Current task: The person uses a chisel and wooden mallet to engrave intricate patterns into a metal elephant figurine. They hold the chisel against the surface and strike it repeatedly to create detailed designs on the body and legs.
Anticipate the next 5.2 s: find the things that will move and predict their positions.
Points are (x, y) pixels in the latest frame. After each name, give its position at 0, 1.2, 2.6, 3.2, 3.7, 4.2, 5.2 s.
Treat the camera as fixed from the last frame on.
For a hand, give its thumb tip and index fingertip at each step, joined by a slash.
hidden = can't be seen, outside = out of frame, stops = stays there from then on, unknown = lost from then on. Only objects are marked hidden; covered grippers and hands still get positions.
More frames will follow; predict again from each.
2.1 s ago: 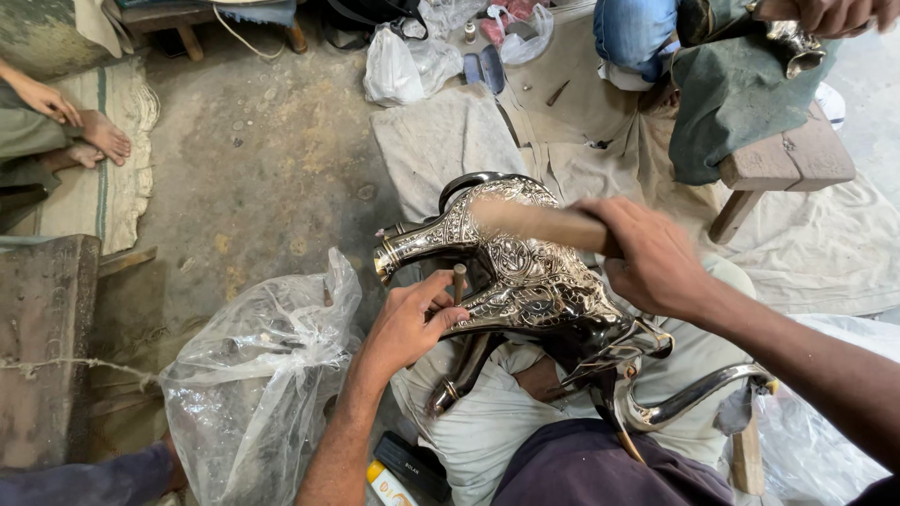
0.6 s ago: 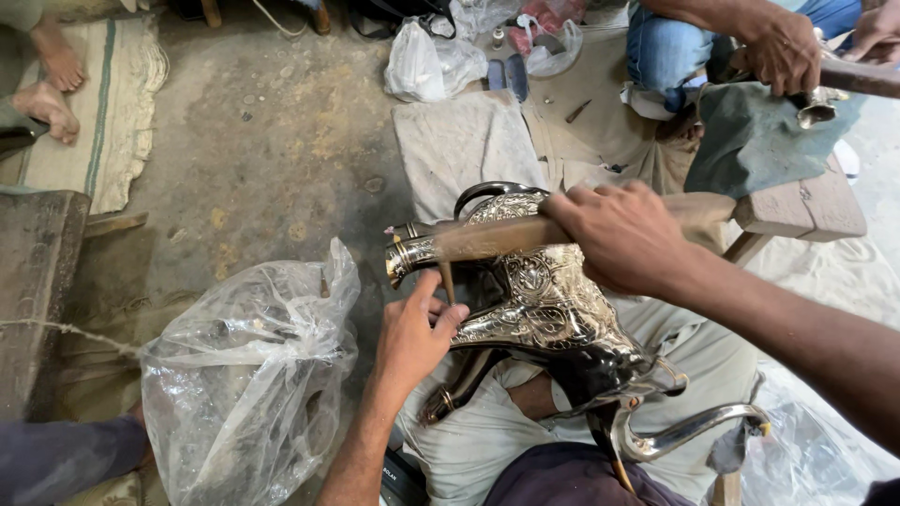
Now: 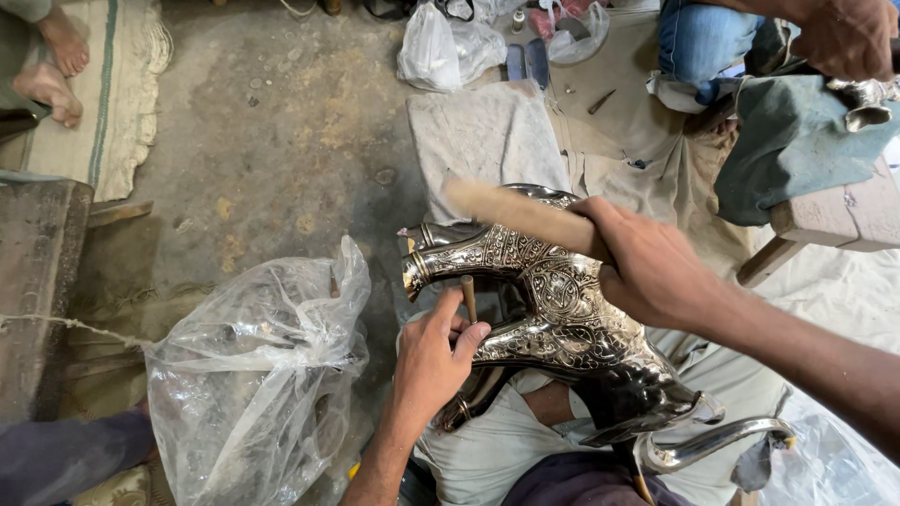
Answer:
flat wooden mallet stick: (560, 228) (629, 243) (592, 239) (601, 239) (539, 273) (602, 266) (487, 308)
left hand: (487, 326)/(468, 301) (484, 326)/(464, 306) (476, 336)/(459, 341) (480, 336)/(462, 335) (481, 342)/(466, 345) (465, 352)/(449, 343) (475, 365)/(451, 361)
right hand: (621, 258)/(579, 219) (625, 240)/(598, 229) (553, 248)/(526, 226) (552, 250)/(538, 231) (551, 260)/(533, 235) (567, 268)/(543, 236) (499, 314)/(447, 284)

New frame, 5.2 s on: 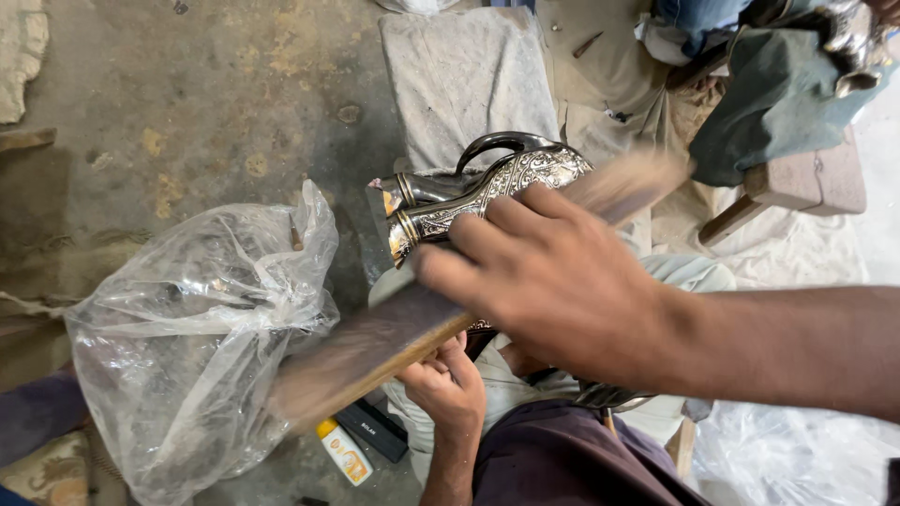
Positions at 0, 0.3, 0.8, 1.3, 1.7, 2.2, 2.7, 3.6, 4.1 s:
flat wooden mallet stick: (485, 287) (580, 225) (567, 239) (475, 319) (505, 295) (509, 314) (497, 309) (523, 297) (593, 266)
left hand: (451, 334)/(424, 328) (454, 326)/(449, 341) (455, 333)/(442, 328) (467, 333)/(445, 318) (463, 329)/(445, 318) (469, 337)/(454, 326) (454, 318)/(452, 306) (452, 321)/(451, 309) (447, 349)/(433, 331)
right hand: (496, 292)/(442, 258) (488, 310)/(452, 253) (485, 314)/(478, 260) (468, 308)/(474, 283) (494, 296)/(479, 277) (510, 303)/(483, 283) (479, 315)/(465, 278) (460, 302)/(455, 281) (549, 275)/(524, 250)

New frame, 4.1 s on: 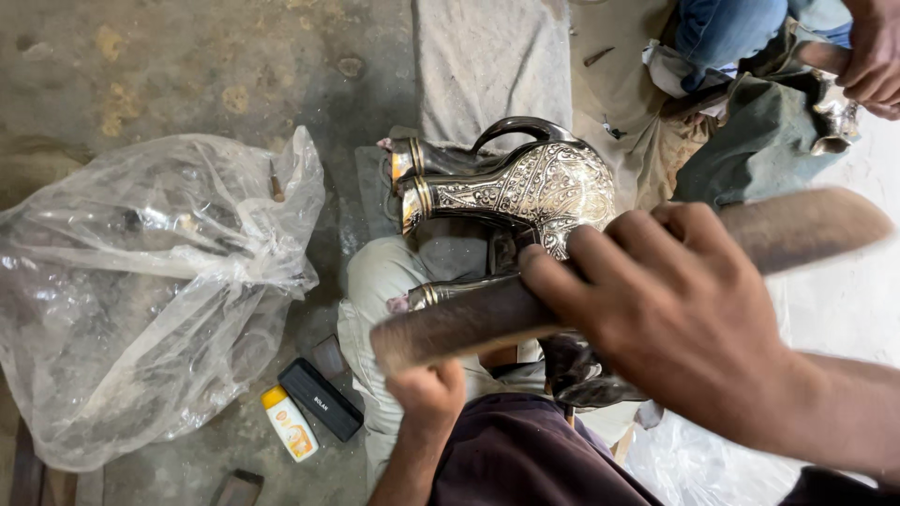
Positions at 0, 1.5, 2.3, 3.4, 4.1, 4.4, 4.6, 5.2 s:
flat wooden mallet stick: (626, 284) (632, 294) (649, 265) (641, 278) (670, 316) (655, 300) (669, 310) (625, 255)
small thin chisel: hidden hidden (518, 278) (508, 279) (519, 285) (523, 277) (519, 277) (491, 292)
left hand: (435, 346)/(424, 325) (463, 302)/(449, 267) (519, 310)/(517, 270) (509, 312)/(507, 273) (516, 311)/(512, 281) (516, 308)/(517, 275) (518, 305)/(514, 269) (504, 317)/(494, 283)
right hand: (573, 285)/(555, 255) (647, 338)/(664, 283) (670, 308)/(667, 258) (662, 324)/(659, 271) (670, 321)/(671, 276) (671, 327)/(672, 273) (673, 322)/(668, 273) (655, 297)/(645, 243)

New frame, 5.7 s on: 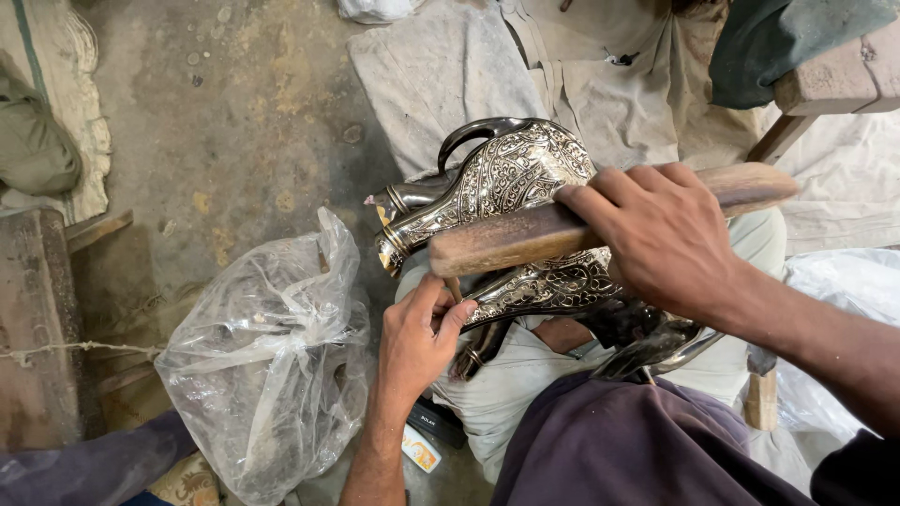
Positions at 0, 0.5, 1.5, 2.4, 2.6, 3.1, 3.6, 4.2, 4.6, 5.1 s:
flat wooden mallet stick: (612, 219) (561, 218) (561, 200) (512, 246) (465, 254) (409, 286) (381, 322) (422, 285) (381, 332) (402, 382)
small thin chisel: (454, 291) (458, 287) (454, 275) (418, 331) (411, 342) hidden hidden hidden hidden (432, 332)
left hand: (473, 301)/(452, 288) (475, 303)/(457, 285) (475, 294)/(452, 272) (429, 326)/(403, 328) (429, 325)/(409, 330) (431, 322)/(413, 327) (435, 317)/(416, 321) (446, 314)/(425, 320) (455, 310)/(437, 319) (460, 308)/(445, 317)
right hand: (617, 224)/(573, 190) (612, 227)/(582, 190) (606, 230)/(588, 174) (545, 244)/(485, 200) (484, 255)/(434, 219) (399, 302)/(383, 285) (403, 296)/(386, 280) (409, 294)/(396, 268) (414, 304)/(377, 291) (413, 337)/(377, 328)

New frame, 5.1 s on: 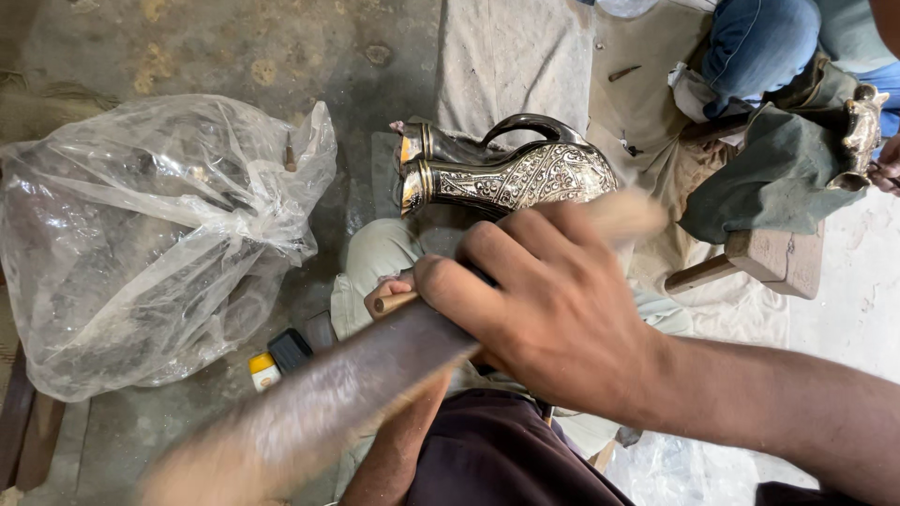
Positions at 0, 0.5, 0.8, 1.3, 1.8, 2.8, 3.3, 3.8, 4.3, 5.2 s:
flat wooden mallet stick: (429, 337) (516, 232) (489, 219) (458, 231) (432, 235) (539, 229) (502, 215) (547, 221) (472, 230) (589, 198)
small thin chisel: (399, 301) (414, 268) (414, 271) hidden hidden (402, 272) hidden hidden hidden hidden
left hand: (442, 293)/(422, 294) (439, 271)/(407, 258) (441, 270)/(418, 261) (443, 272)/(421, 267) (442, 269)/(427, 266) (431, 273)/(400, 265) (424, 273)/(403, 267) (434, 271)/(412, 263) (435, 271)/(414, 266) (441, 275)/(421, 268)
right hand: (458, 297)/(446, 266) (559, 243)/(518, 169) (527, 227)/(485, 158) (481, 222)/(445, 165) (501, 227)/(451, 173) (576, 239)/(527, 170) (479, 227)/(441, 177) (487, 230)/(443, 177) (500, 242)/(455, 191) (472, 218)/(445, 179)

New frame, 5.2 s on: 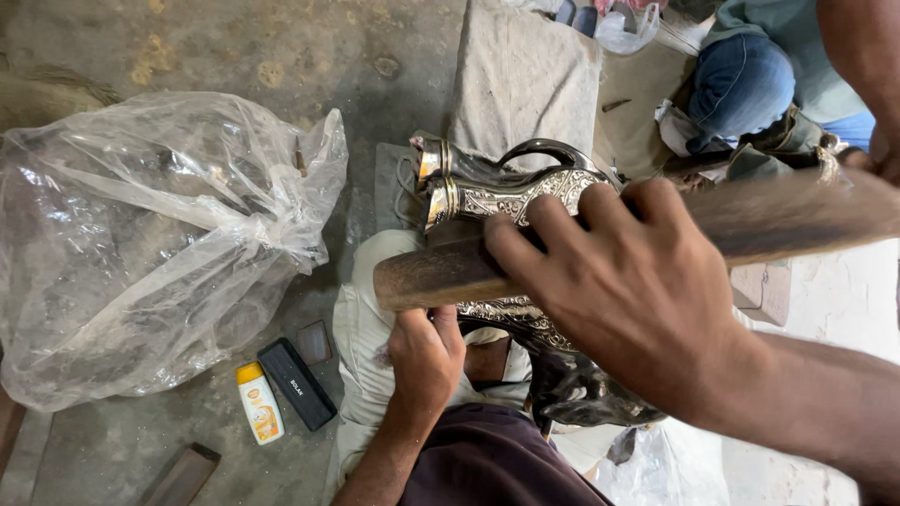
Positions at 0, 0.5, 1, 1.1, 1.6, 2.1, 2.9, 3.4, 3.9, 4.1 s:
flat wooden mallet stick: (633, 243) (500, 263) (603, 232) (489, 268) (482, 265) (487, 252) (461, 286) (709, 281) (715, 358) (705, 354)
small thin chisel: hidden hidden hidden hidden hidden hidden hidden (377, 330) (508, 298) (512, 292)
left hand: (449, 300)/(429, 291) (449, 304)/(432, 300) (452, 308)/(438, 297) (450, 310)/(443, 299) (453, 307)/(438, 299) (455, 311)/(442, 304) (446, 322)/(439, 315) (413, 337)/(384, 322) (530, 317)/(511, 283) (540, 312)/(519, 282)
right hand: (511, 251)/(490, 212) (544, 270)/(500, 222) (536, 247)/(484, 210) (535, 273)/(496, 208) (538, 246)/(513, 214) (533, 260)/(512, 224) (513, 248)/(516, 195) (698, 323)/(726, 305) (676, 391)/(690, 395) (669, 386)/(685, 390)

